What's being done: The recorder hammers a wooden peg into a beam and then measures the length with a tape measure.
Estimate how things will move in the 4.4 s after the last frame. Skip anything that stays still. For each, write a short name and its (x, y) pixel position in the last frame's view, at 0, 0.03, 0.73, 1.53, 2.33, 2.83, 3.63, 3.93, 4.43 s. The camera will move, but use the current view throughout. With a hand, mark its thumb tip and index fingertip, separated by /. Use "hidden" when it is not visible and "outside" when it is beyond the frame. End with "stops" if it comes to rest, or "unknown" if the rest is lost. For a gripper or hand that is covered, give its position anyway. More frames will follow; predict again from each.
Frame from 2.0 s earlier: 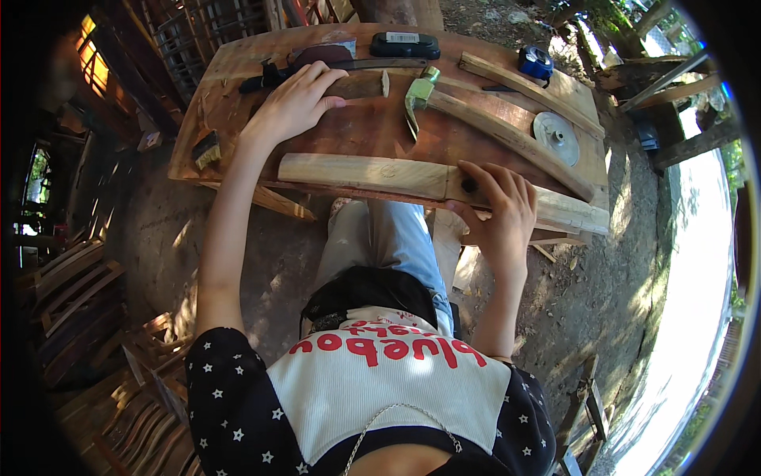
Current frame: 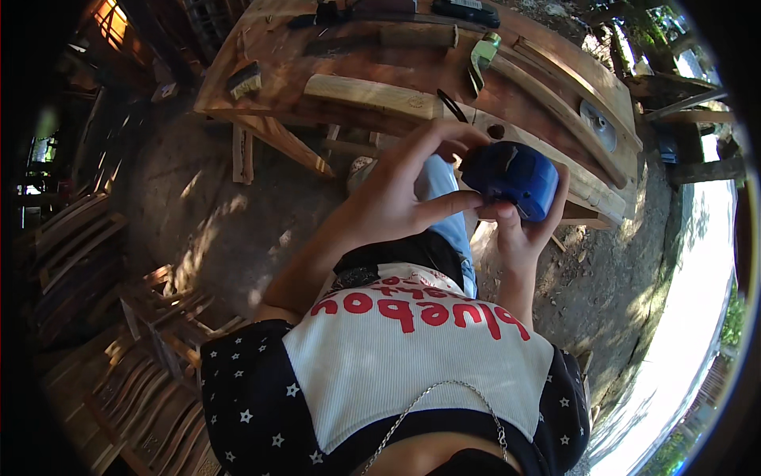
blue tape measure: (511, 177) (502, 176) (473, 128) (465, 115) (461, 116) (463, 114) (586, 158) (643, 218) (647, 248)
left hand: (477, 202)/(486, 156) (468, 204)/(473, 147) (289, 76)/(292, 72) (368, 119)/(356, 97) (326, 106)/(325, 80) (358, 116)/(358, 95) (353, 109)/(355, 91) (347, 109)/(351, 90) (338, 105)/(344, 87)
right hand: (487, 209)/(529, 161) (487, 207)/(529, 159) (449, 156)/(487, 114) (448, 142)/(485, 103) (441, 146)/(480, 102) (444, 144)/(484, 100) (582, 183)/(609, 157) (643, 250)/(661, 231) (635, 272)/(654, 257)

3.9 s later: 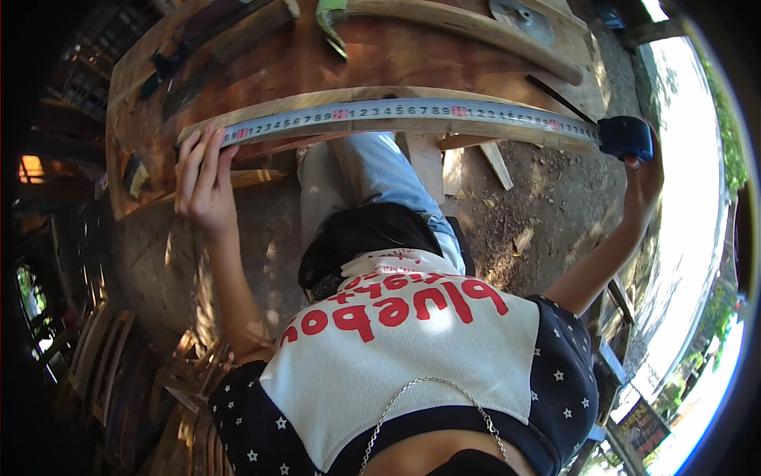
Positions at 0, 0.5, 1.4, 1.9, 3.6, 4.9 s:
blue tape measure: (624, 138) (633, 168) (619, 158) (617, 147) (614, 140) (614, 140)
left hand: (231, 144)/(221, 126) (222, 144)/(215, 126) (215, 149)/(213, 130) (218, 144)/(214, 124) stops
right hand: (630, 155)/(643, 123) (625, 176)/(642, 151) (610, 168)/(626, 141) (611, 155)/(625, 137) stops

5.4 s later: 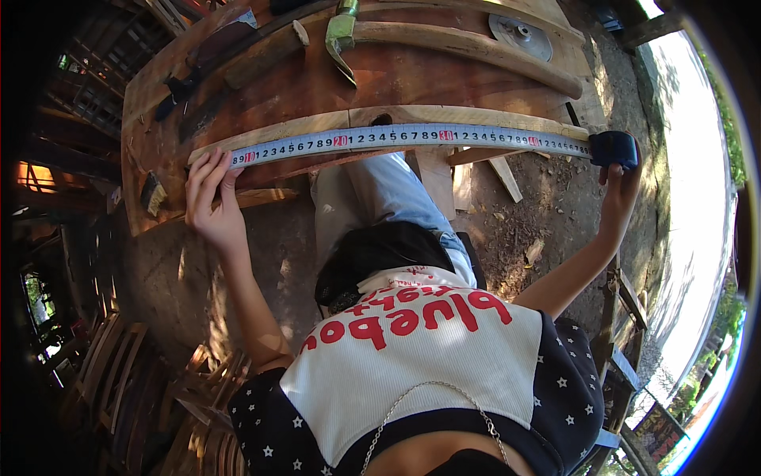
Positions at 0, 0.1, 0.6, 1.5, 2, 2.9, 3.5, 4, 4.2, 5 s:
blue tape measure: (614, 150) (614, 149) (632, 149) (341, 94) (350, 85) (396, 97) (515, 155) (599, 164) (622, 203) (550, 175)
pale wooden beam with a hole: (378, 119) (378, 119) (378, 119) (378, 119) (487, 126) (411, 139) (375, 126) (410, 135) stops
left hand: (232, 166)/(228, 150) (231, 166)/(228, 150) (236, 162)/(229, 147) (258, 159)/(208, 125) (329, 144)/(297, 90) (287, 162)/(264, 127) (246, 189)/(219, 171) (249, 132)/(242, 86) (539, 144)/(519, 104) (509, 69)/(480, 62)
right hand: (613, 158)/(626, 137) (614, 157)/(626, 136) (632, 150)/(645, 124) (333, 115)/(361, 69) (355, 104)/(377, 50) (423, 132)/(414, 55) (531, 216)/(546, 108) (608, 218)/(620, 151) (607, 250)/(639, 190) (535, 174)/(571, 162)

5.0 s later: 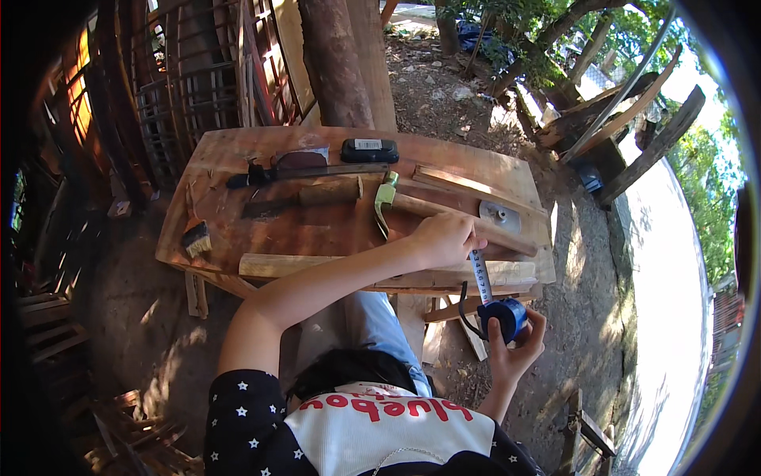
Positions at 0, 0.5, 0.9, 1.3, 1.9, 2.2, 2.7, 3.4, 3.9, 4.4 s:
blue tape measure: (503, 320) (497, 309) (489, 308) (488, 310) (486, 310) (485, 309) (485, 310) (485, 311) (484, 311) (511, 327)
left hand: (486, 244)/(467, 237) (488, 269)/(466, 259) (487, 271)/(463, 258) (488, 272)/(462, 258) (488, 273)/(464, 258) (488, 270)/(466, 258) (486, 266)/(465, 258) (487, 266)/(465, 258) (491, 254)/(470, 258) (474, 254)/(457, 244)
right hand: (491, 318)/(520, 310) (483, 306)/(513, 301) (475, 305)/(509, 300) (470, 307)/(506, 291) (466, 306)/(504, 290) (464, 307)/(504, 290) (463, 308)/(503, 297) (462, 309)/(502, 298) (468, 308)/(502, 302) (515, 324)/(514, 315)

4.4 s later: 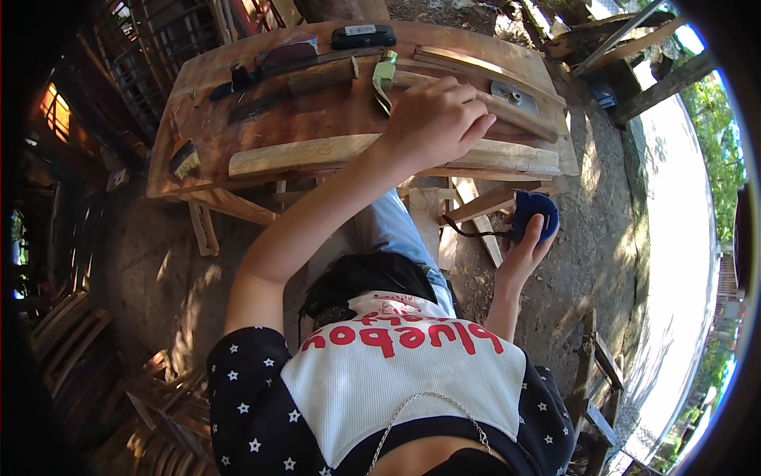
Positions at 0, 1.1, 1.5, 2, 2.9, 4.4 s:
blue tape measure: (534, 218) (454, 140) (440, 141) (432, 144) (428, 134) (396, 143)
paintbrush with orange handle: (182, 151) (182, 151) (182, 151) (189, 161) (239, 68) (510, 110)
left hand: (488, 126)/(467, 118) (352, 172)/(351, 141) (266, 129)/(277, 127) (201, 153)/(179, 162) (245, 71)/(254, 66) (508, 113)/(509, 106)
right hand: (539, 213)/(537, 205) (445, 129)/(464, 121) (432, 133)/(454, 131) (425, 138)/(444, 129) (420, 124)/(439, 121) (383, 146)/(412, 135)

